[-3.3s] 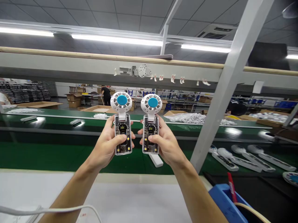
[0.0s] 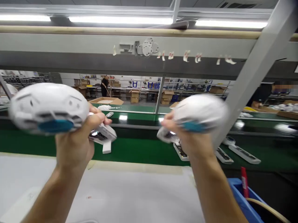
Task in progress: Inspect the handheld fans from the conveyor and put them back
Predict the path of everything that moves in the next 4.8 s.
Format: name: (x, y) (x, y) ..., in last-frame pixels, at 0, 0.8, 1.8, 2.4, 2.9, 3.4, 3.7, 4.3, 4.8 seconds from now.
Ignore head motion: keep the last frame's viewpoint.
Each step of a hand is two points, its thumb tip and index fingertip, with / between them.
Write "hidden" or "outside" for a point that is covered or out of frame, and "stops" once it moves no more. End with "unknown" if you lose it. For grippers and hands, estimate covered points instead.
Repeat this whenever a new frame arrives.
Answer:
white handheld fan: (70, 118) (117, 143) (1, 138) stops
white handheld fan: (191, 119) (34, 138) stops
white handheld fan: (107, 146) (107, 146) (97, 118) (110, 117) (117, 111) (117, 114) (112, 109) (112, 111) (113, 113)
white handheld fan: (181, 151) (167, 147) (150, 123) (157, 114) (161, 112) (158, 113) (157, 113) (148, 117) (151, 116)
left hand: (103, 113)/(94, 115) (124, 138)/(121, 136) (107, 117)/(107, 116) (129, 121)/(121, 115) (132, 122)/(126, 107) (134, 128)/(128, 110) (131, 128)/(124, 108) (133, 127)/(128, 111) (131, 127)/(128, 110)
right hand: (166, 120)/(172, 118) (161, 142)/(164, 142) (149, 127)/(148, 121) (155, 124)/(156, 105) (159, 124)/(162, 102) (155, 125)/(160, 103) (154, 126)/(158, 103) (146, 130)/(149, 105) (150, 129)/(152, 105)

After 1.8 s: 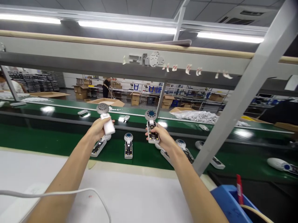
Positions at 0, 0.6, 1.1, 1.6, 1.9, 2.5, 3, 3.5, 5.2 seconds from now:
white handheld fan: (106, 120) (125, 121) (134, 118) (132, 120) (128, 115) (127, 117) (127, 118) (127, 118) (116, 130)
white handheld fan: (152, 126) (161, 119) (165, 118) (162, 118) (161, 119) (152, 122) (156, 121) (157, 121) (156, 133)
left hand: (111, 119)/(110, 117) (133, 124)/(125, 118) (137, 125)/(131, 110) (139, 131)/(133, 114) (135, 131)/(129, 111) (138, 130)/(133, 114) (137, 130)/(133, 113) (134, 128)/(132, 114) (121, 122)/(120, 124)
right hand: (151, 131)/(150, 125) (158, 128)/(159, 111) (161, 128)/(164, 108) (158, 130)/(162, 108) (156, 130)/(161, 108) (150, 133)/(152, 110) (153, 132)/(156, 110) (154, 132)/(155, 111) (151, 126)/(154, 125)

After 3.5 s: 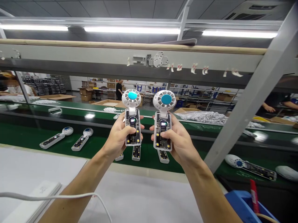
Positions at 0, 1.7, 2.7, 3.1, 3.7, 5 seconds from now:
white handheld fan: (132, 118) (120, 132) (59, 133) stops
white handheld fan: (163, 121) (161, 133) (128, 142) stops
white handheld fan: (119, 156) (119, 156) (86, 131) (79, 126) (123, 97) (125, 107)
white handheld fan: (136, 152) hidden (97, 142) (112, 135) (157, 115) (158, 117)
left hand: (139, 128)/(136, 114) (125, 122)/(124, 125) unknown
right hand: (159, 132)/(160, 111) (156, 127)/(159, 126) (88, 135)/(90, 136) unknown

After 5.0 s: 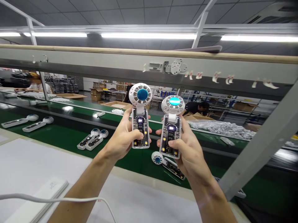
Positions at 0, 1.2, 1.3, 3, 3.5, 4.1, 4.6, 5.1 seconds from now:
white handheld fan: (140, 116) (142, 118) (142, 118) (72, 135) stops
white handheld fan: (171, 126) (174, 126) (175, 126) (103, 143) stops
white handheld fan: (97, 140) (97, 140) (97, 140) (97, 140) (40, 121) (38, 89) (141, 107) (141, 117)
white handheld fan: (168, 165) (168, 165) (168, 165) (168, 165) (94, 143) (128, 126) (192, 128) (189, 124)
left hand: (147, 135)/(140, 110) (149, 130)/(146, 113) (149, 131)/(145, 113) (95, 130)/(90, 129) (64, 130)/(60, 128) (84, 104)/(84, 105) (145, 117)/(143, 109) (152, 134)/(144, 110)
right hand: (168, 139)/(175, 113) (170, 135)/(176, 112) (170, 135)/(176, 111) (124, 146)/(126, 140) (111, 156)/(111, 153) (133, 134)/(135, 123) (185, 141)/(188, 118) (184, 140)/(188, 115)

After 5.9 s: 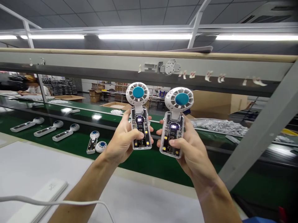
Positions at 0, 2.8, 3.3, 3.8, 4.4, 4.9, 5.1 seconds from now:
white handheld fan: (140, 116) (118, 147) (112, 144) stops
white handheld fan: (175, 123) (160, 165) (147, 156) stops
white handheld fan: (102, 147) (102, 147) (107, 132) (111, 120) (167, 128) (164, 131) (165, 133)
left hand: (147, 134)/(141, 111) (119, 136)/(116, 136) unknown
right hand: (168, 137)/(173, 111) (157, 151)/(160, 147) unknown

